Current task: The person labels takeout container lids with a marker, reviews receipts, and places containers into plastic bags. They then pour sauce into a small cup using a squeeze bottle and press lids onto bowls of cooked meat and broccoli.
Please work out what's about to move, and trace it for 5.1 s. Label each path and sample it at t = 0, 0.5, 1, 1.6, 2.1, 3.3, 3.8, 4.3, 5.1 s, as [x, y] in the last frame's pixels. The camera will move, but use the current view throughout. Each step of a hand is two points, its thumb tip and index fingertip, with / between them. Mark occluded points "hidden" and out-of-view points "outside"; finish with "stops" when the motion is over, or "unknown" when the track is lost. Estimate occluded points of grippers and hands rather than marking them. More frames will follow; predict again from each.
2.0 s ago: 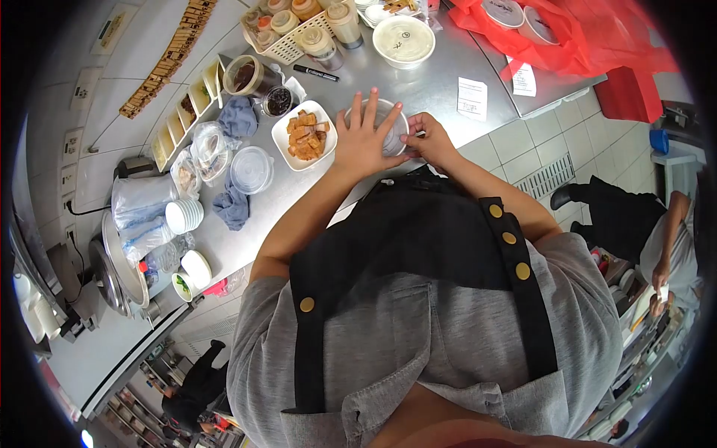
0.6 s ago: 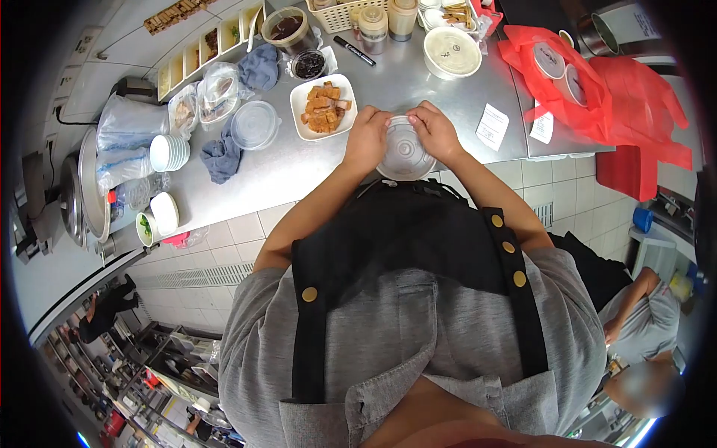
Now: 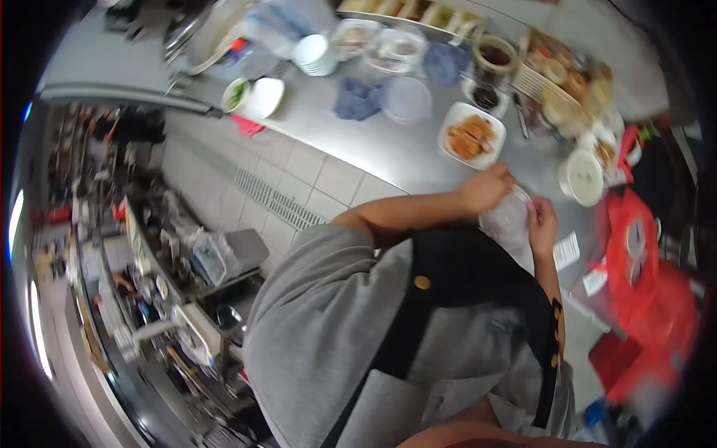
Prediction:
white paper takeout bowl: [506, 216] [501, 207] [500, 213] [504, 213] [504, 211] [504, 211] [515, 197] [518, 186] [535, 198]
clear round plastic lid: [506, 213] [501, 205] [502, 209] [507, 208] [506, 206] [507, 207] [517, 195] [519, 185] [536, 196]
left hand: [507, 193]/[510, 186] [495, 180]/[495, 179] [503, 183]/[506, 181] [498, 189]/[497, 182] [503, 180]/[501, 176] [517, 179]/[523, 182] [514, 168]/[525, 166] [515, 138]/[517, 137] [516, 188]/[503, 169]
right hand: [531, 204]/[533, 202] [522, 190]/[522, 186] [524, 198]/[522, 196] [527, 196]/[534, 185] [513, 183]/[512, 180] [522, 196]/[522, 194] [542, 200]/[540, 201] [490, 194]/[521, 156] [519, 221]/[538, 174]

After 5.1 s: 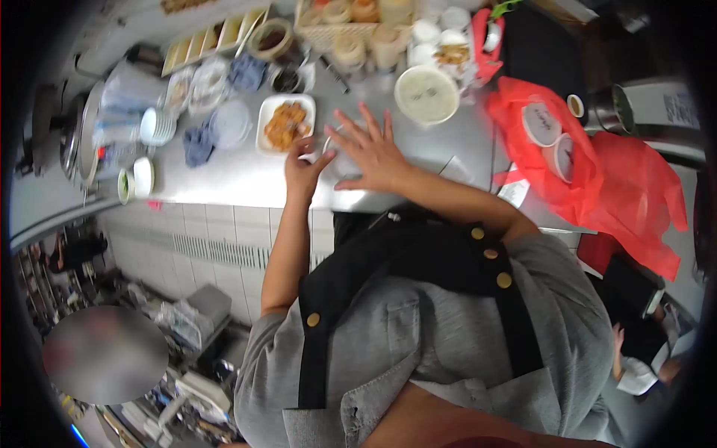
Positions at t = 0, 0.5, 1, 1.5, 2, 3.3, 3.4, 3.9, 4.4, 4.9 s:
white paper takeout bowl: [353, 151] [370, 153] [370, 153] [370, 153] [370, 153] [361, 152] [361, 152] [361, 144] [367, 141] [377, 146]
clear round plastic lid: [353, 149] [370, 151] [370, 151] [370, 151] [370, 151] [361, 150] [361, 150] [361, 140] [367, 140] [372, 144]
black marker pen: [335, 74] [335, 74] [335, 74] [335, 74] [335, 74] [335, 74] [335, 74] [335, 74] [335, 74] [327, 95]
black marker cap: [344, 86] [344, 86] [344, 86] [344, 86] [344, 86] [344, 86] [344, 86] [344, 86] [344, 86] [345, 140]
strip of clear tape: hidden hidden [502, 73] [411, 98] [302, 146] [346, 152] [346, 152] hidden hidden hidden
left hand: [333, 152]/[315, 142] [516, 33]/[509, 59] [516, 67]/[523, 99] [481, 157]/[481, 172] [306, 152]/[299, 151] [315, 164]/[340, 143] [312, 157]/[332, 137] [354, 136]/[337, 132] [322, 97]/[326, 96] [328, 100]/[341, 91]
right hand: [345, 184]/[335, 129] [488, 83]/[483, 77] [499, 64]/[486, 72] [488, 78]/[498, 77] [420, 124]/[422, 128] [400, 135]/[382, 130] [404, 132]/[387, 120] [366, 135]/[377, 121] [397, 133]/[399, 123] [411, 210]/[409, 211]

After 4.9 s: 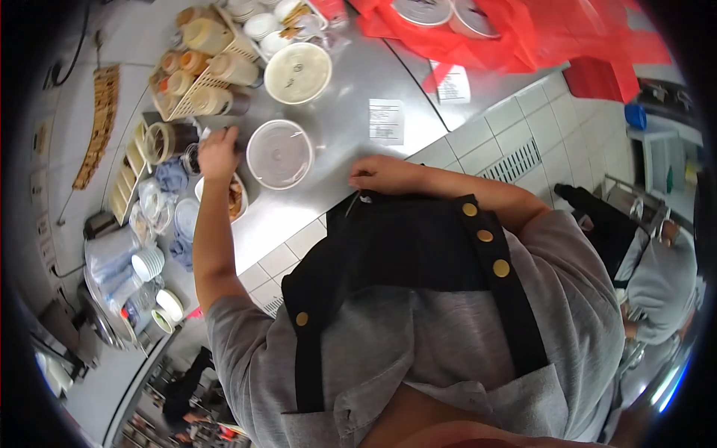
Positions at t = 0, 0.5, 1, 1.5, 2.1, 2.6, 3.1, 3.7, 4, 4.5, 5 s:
black marker pen: [231, 143] [264, 228] [158, 264] [204, 195] [234, 174] [239, 170] [240, 169] [244, 165] stops
black marker cap: [267, 167] [309, 222] [319, 159] [325, 123] stops
left hand: [232, 147]/[233, 133] [300, 214]/[289, 225] [147, 258]/[155, 258] [196, 179]/[204, 185] [244, 160]/[242, 174] [249, 158]/[247, 171] [251, 157]/[248, 169] [254, 155]/[251, 171] [256, 154]/[252, 166] [257, 150]/[254, 162] [257, 144]/[254, 159]
right hand: [354, 183]/[357, 183] [317, 243]/[317, 230] [327, 176]/[334, 164] [301, 156]/[312, 149] stops

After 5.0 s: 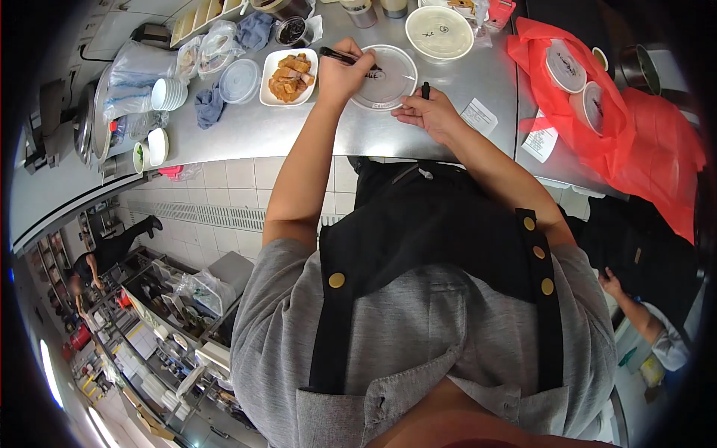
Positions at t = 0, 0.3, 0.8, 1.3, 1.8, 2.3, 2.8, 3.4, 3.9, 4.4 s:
black marker pen: [347, 59] [355, 59] [363, 61] [372, 60] [373, 59] [377, 61] [380, 61] [385, 61] [374, 54] [422, 121]
black marker cap: [425, 91] [425, 90] [424, 90] [428, 89] [428, 89] [428, 88] [428, 88] [428, 88] [430, 102] [445, 126]
left hand: [374, 53]/[359, 63] [377, 57]/[364, 65] [386, 61]/[370, 66] [394, 63]/[379, 66] [398, 61]/[383, 65] [400, 63]/[385, 66] [404, 62]/[386, 68] [410, 63]/[392, 68] [410, 46]/[395, 59] [454, 103]/[437, 106]
right hand: [402, 97]/[410, 99] [402, 97]/[409, 99] [401, 97]/[413, 98] [404, 100]/[420, 93] [403, 99]/[419, 93] [403, 99]/[419, 94] [403, 99]/[420, 93] [404, 100]/[420, 93] [428, 106]/[423, 103] [439, 121]/[434, 105]

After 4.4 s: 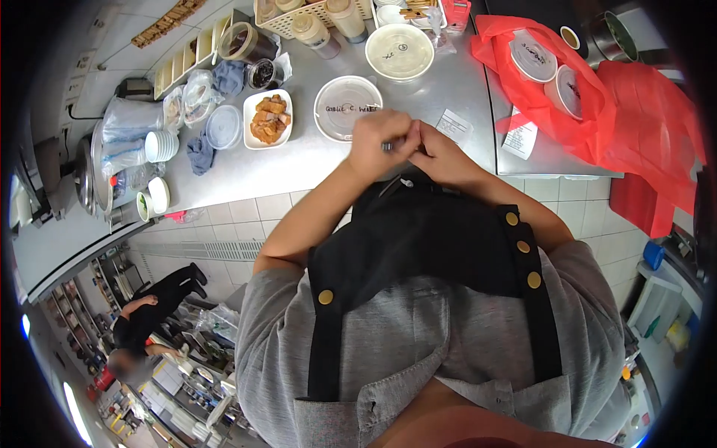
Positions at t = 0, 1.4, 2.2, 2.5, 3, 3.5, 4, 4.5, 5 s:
white paper takeout bowl: [348, 110] [465, 91] [545, 49] stops
clear round plastic lid: [348, 109] [465, 83] [552, 45] stops
black marker pen: [394, 146] hidden [394, 91] stops
black marker cap: [418, 146] hidden [407, 103] stops
left hand: [416, 127]/[400, 133] [428, 94]/[442, 74] [512, 115]/[503, 87] [502, 157]/[507, 134] [496, 148]/[500, 126] [406, 129]/[392, 117] [262, 156]/[254, 159] [263, 146]/[253, 135] [234, 149]/[231, 149]
right hand: [405, 147]/[399, 131] [599, 109]/[600, 107] [528, 152]/[520, 138] [520, 147]/[518, 122] [520, 152]/[517, 121] [516, 153]/[514, 144] [421, 139]/[417, 132] [374, 158]/[372, 149] [343, 156]/[340, 150]

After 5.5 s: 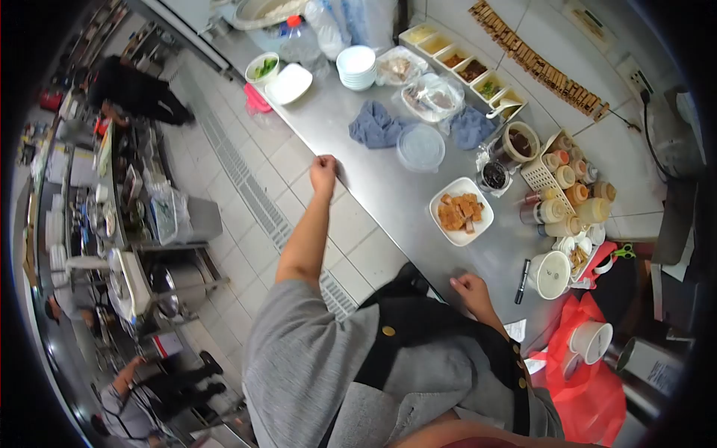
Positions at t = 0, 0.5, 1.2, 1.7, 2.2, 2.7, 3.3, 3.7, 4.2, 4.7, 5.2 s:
paper bowl of broccoli: [263, 68] [262, 69] [279, 69] [498, 285] [497, 295] [491, 293] [494, 292] [496, 289] [505, 286] [516, 291] [541, 309]
clear round plastic lid: [421, 148] [421, 148] [421, 148] [421, 148] [421, 148] [421, 148] [427, 148] [463, 156] [506, 284] [515, 288] [543, 309]
left hand: [333, 156]/[332, 158] [253, 86]/[258, 89] [258, 76]/[260, 60] [485, 284]/[494, 270] [525, 304]/[528, 302] [501, 277]/[493, 271] [430, 172]/[430, 165] [453, 180]/[455, 178] [482, 303]/[489, 298] [499, 311]/[526, 296] [542, 306]/[550, 298]
right hand: [451, 280]/[459, 285] [398, 228]/[406, 236] [387, 211]/[395, 223] [516, 318]/[502, 307] [513, 311]/[515, 301] [510, 311]/[511, 303] [515, 332]/[515, 327] [508, 309]/[514, 299] [511, 302]/[513, 294] [506, 302]/[511, 292] [535, 314]/[538, 308]

